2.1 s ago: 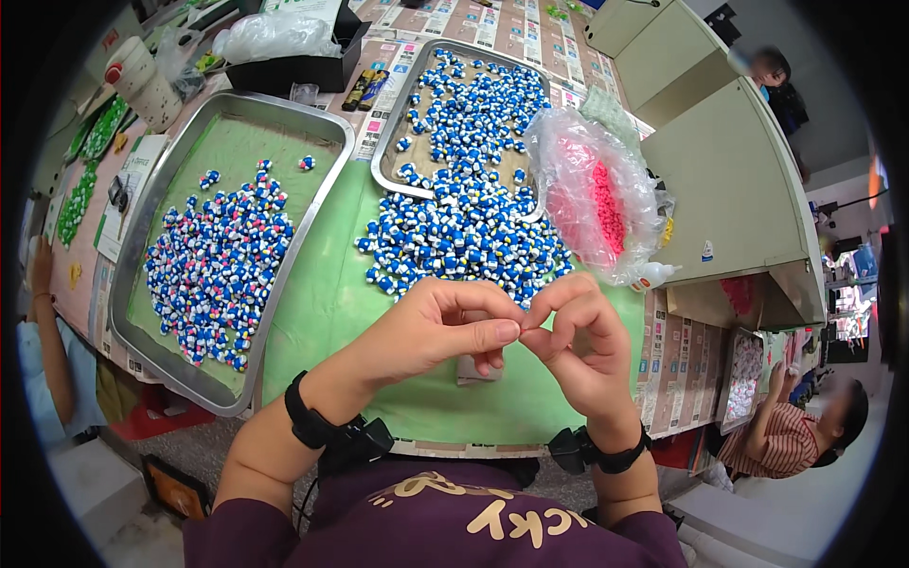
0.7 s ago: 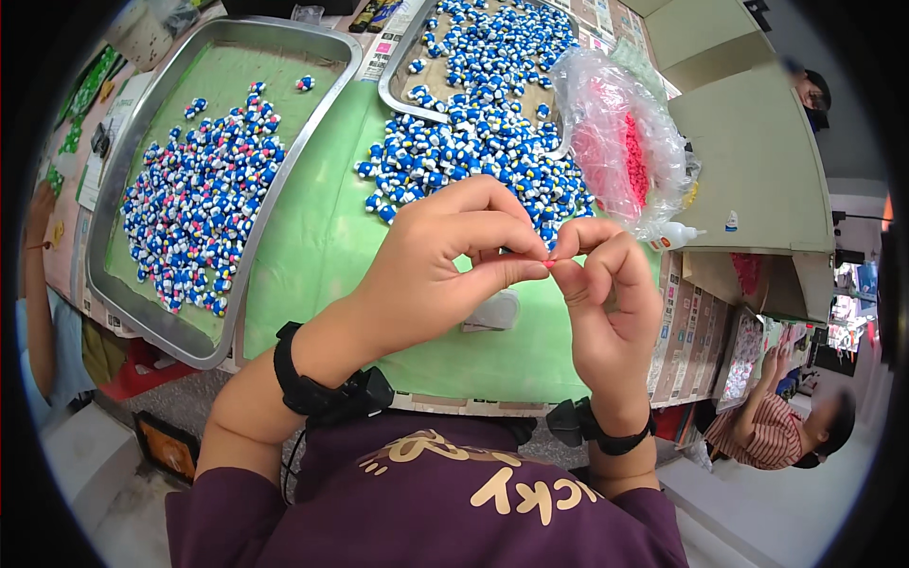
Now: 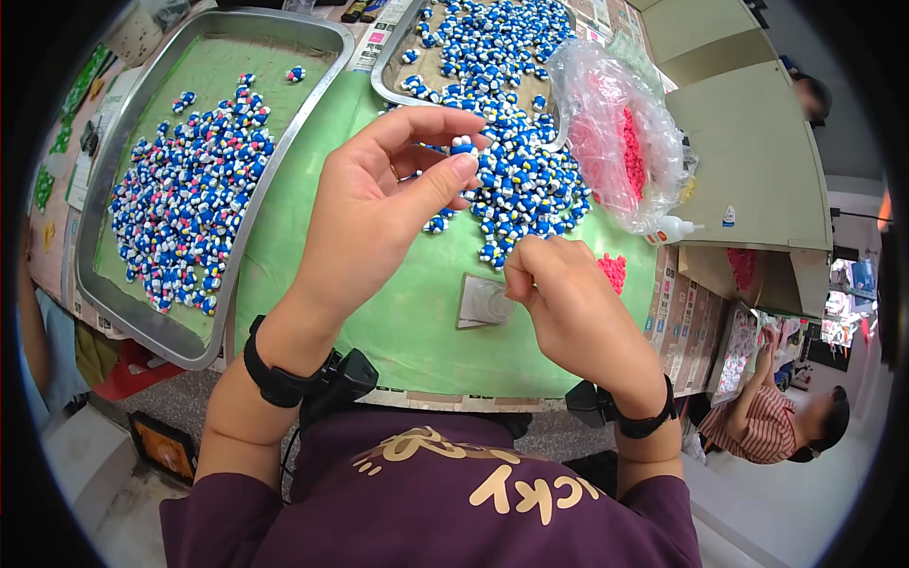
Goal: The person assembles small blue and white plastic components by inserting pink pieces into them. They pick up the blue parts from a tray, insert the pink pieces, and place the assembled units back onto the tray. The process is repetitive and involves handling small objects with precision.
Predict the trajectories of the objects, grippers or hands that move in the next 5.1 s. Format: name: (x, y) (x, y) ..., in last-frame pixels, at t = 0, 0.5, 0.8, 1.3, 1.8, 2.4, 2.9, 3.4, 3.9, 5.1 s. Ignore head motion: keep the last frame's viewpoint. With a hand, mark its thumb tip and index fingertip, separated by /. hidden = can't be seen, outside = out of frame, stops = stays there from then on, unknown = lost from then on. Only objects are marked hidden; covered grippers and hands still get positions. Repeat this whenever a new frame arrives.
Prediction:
blue and white figurine: (463, 148) (502, 192) (521, 204) (522, 208) (524, 208) (298, 73) hidden hidden hidden hidden
small pink piece: (542, 259) (537, 261) (557, 236) (533, 218) hidden hidden hidden hidden hidden hidden
blue and white figurine: hidden hidden hidden hidden hidden (444, 223) (444, 223) (443, 220) (465, 216) (491, 199)
left hand: (470, 159)/(476, 121) (497, 196)/(517, 163) (499, 209)/(518, 181) (501, 224)/(494, 195) (505, 239)/(507, 209) (274, 93)/(268, 82) (433, 180)/(442, 158) (437, 230)/(450, 210) (464, 237)/(487, 222) (489, 201)/(508, 180)
right hand: (540, 290)/(527, 288) (551, 257)/(584, 264) (570, 232)/(607, 246) (545, 221)/(579, 237) (534, 222)/(569, 243) (631, 249)/(645, 252) (599, 255)/(604, 252) (602, 252)/(605, 249) (578, 239)/(612, 251) (544, 286)/(557, 288)

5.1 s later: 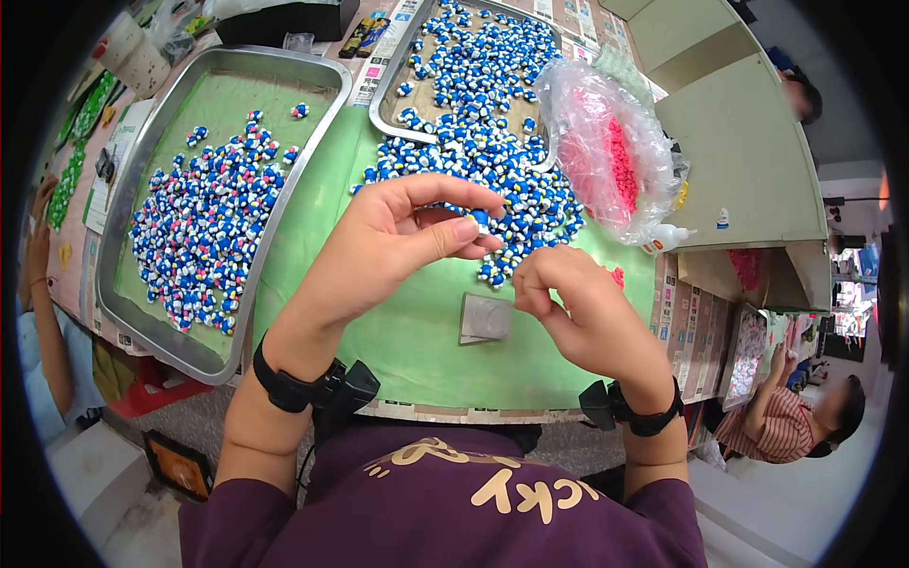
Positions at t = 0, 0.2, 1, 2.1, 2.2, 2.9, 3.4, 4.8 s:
blue and white figurine: (479, 222) (464, 211) (496, 216) (204, 133) hidden hidden hidden hidden
blue and white figurine: hidden hidden hidden (442, 245) (442, 245) hidden hidden (486, 221)
left hand: (478, 224)/(496, 203) (473, 224)/(483, 199) (484, 240)/(486, 197) (243, 115)/(211, 106) (252, 112)/(214, 101) (459, 256)/(471, 242) (523, 272)/(524, 275) (479, 231)/(504, 209)
right hand: (539, 300)/(551, 301) (527, 307)/(537, 305) (519, 226)/(558, 240) (601, 265)/(612, 264) (595, 271)/(602, 268) (598, 250)/(610, 247) (546, 269)/(562, 279) (538, 297)/(544, 294)

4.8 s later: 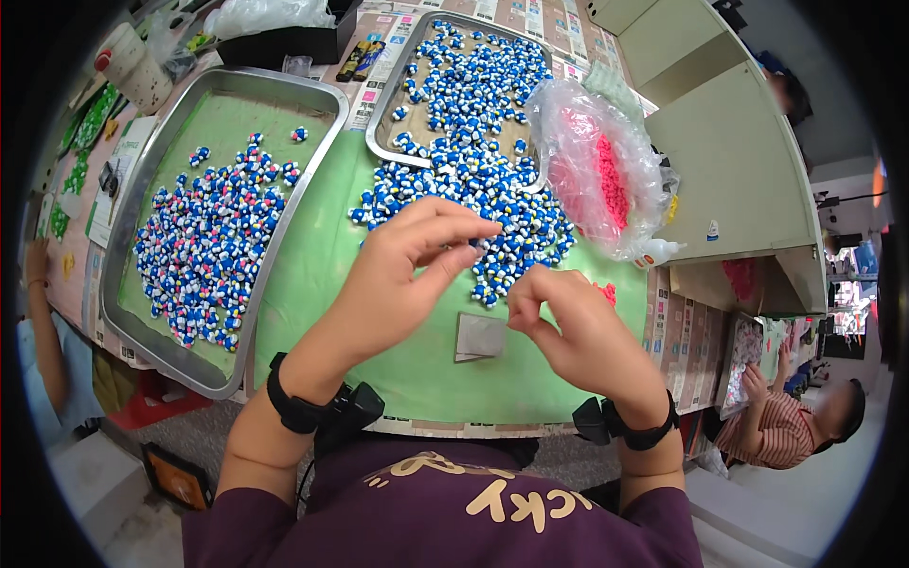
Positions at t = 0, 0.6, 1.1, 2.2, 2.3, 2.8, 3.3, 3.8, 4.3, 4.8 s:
blue and white figurine: (479, 243) (485, 244) (492, 247) (453, 244) (458, 249) (475, 273) (494, 345) (468, 286) (445, 240) (260, 168)
small pink piece: hidden (500, 327) (500, 254) (464, 255) (465, 261) (474, 281) (499, 352) (460, 272) (435, 220) hidden
left hand: (471, 254)/(495, 233) (468, 254)/(482, 221) (482, 267)/(482, 230) (457, 266)/(436, 217) (460, 272)/(426, 211) (465, 306)/(427, 233) (481, 364)/(454, 312) (443, 310)/(397, 224) (396, 232)/(366, 166) (236, 156)/(250, 142)
right hand: (529, 316)/(535, 313) (520, 319)/(529, 312) (514, 250)/(563, 254) (582, 289)/(592, 286) (580, 292)/(586, 289) (576, 296)/(580, 294) (579, 297)/(577, 292) (577, 291)/(575, 285) stops

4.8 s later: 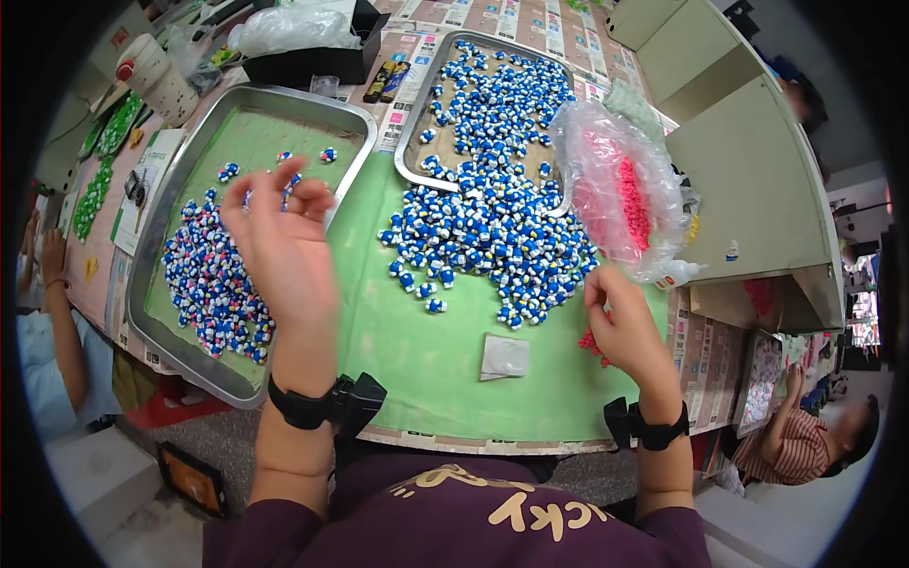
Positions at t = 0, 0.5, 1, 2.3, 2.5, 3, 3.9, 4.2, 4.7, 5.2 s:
blue and white figurine: (435, 305) hidden hidden (459, 291) (496, 290) (512, 287) (512, 281) (512, 283) (364, 191) hidden
small pink piece: hidden hidden (537, 309) (545, 348) (544, 344) (552, 308) (520, 288) hidden hidden hidden
left hand: (266, 180)/(278, 165) (529, 304)/(531, 302) (526, 304)/(523, 305) (466, 299)/(477, 285) (485, 283)/(505, 265) (502, 295)/(519, 265) (508, 302)/(504, 266) (505, 305)/(507, 276) (363, 203)/(351, 193) (398, 209)/(389, 195)
right hand: (593, 307)/(594, 302) (543, 317)/(572, 325) (554, 316)/(566, 320) (558, 346)/(585, 350) (558, 340)/(587, 352) (560, 308)/(592, 328) (528, 290)/(560, 313) (520, 293)/(555, 311) (622, 282)/(648, 284) (597, 319)/(603, 316)

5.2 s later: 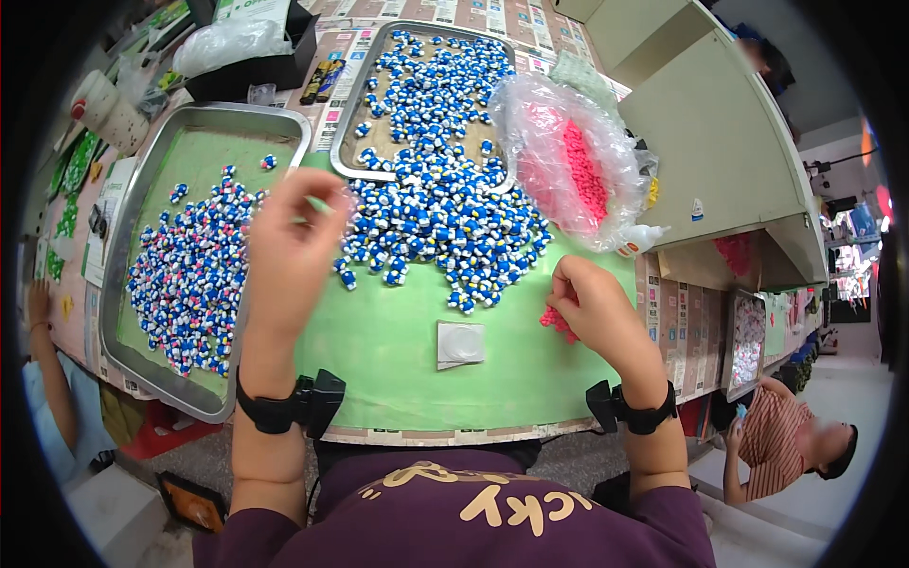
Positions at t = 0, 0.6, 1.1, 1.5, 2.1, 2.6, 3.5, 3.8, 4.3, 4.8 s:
blue and white figurine: (393, 275) (390, 285) (409, 257) hidden hidden hidden (436, 251) (450, 260) (445, 264) (234, 177)
small pink piece: hidden hidden hidden hidden hidden (484, 305) (485, 310) (469, 268) hidden hidden
left hand: (333, 204)/(323, 192) (389, 296)/(393, 283) (408, 270)/(421, 244) (390, 265)/(398, 259) (427, 283)/(430, 288) (442, 267)/(458, 256) (434, 266)/(440, 230) (446, 282)/(441, 243) (450, 295)/(444, 262) (230, 189)/(222, 175)
right hand: (560, 295)/(566, 291) (559, 321)/(574, 313) (558, 287)/(564, 282) (530, 271)/(531, 262) (453, 308)/(457, 300) (506, 312)/(516, 313) (500, 308)/(530, 312) (479, 267)/(518, 283) (464, 276)/(501, 291) (593, 255)/(610, 255)

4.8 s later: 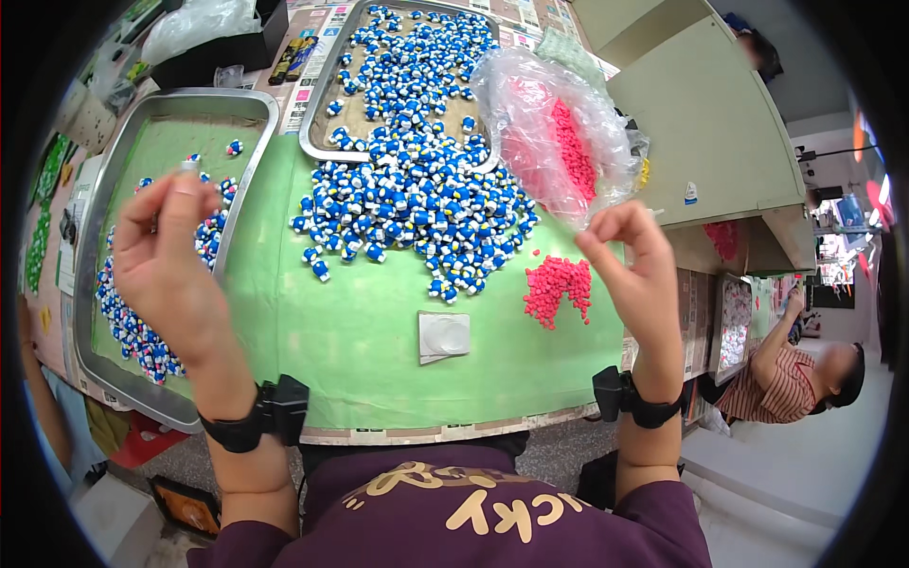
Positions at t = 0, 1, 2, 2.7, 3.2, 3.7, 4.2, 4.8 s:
blue and white figurine: (375, 254) (366, 255) hidden (367, 212) (400, 220) (425, 246) (427, 256) (155, 181)
small pink piece: hidden hidden (466, 281) (462, 327) (464, 320) (442, 258) hidden hidden
left hand: (188, 181)/(180, 166) (370, 264)/(373, 248) (450, 291)/(451, 277) (373, 226)/(384, 187) (393, 238)/(403, 194) (421, 269)/(412, 226) (426, 284)/(423, 253) (145, 181)/(137, 168)
right hand: (584, 239)/(602, 239) (534, 262)/(571, 261) (476, 290)/(523, 287) (478, 324)/(506, 316) (479, 316)/(513, 306) (458, 259)/(509, 271) (446, 262)/(492, 269) (546, 269)/(559, 267)

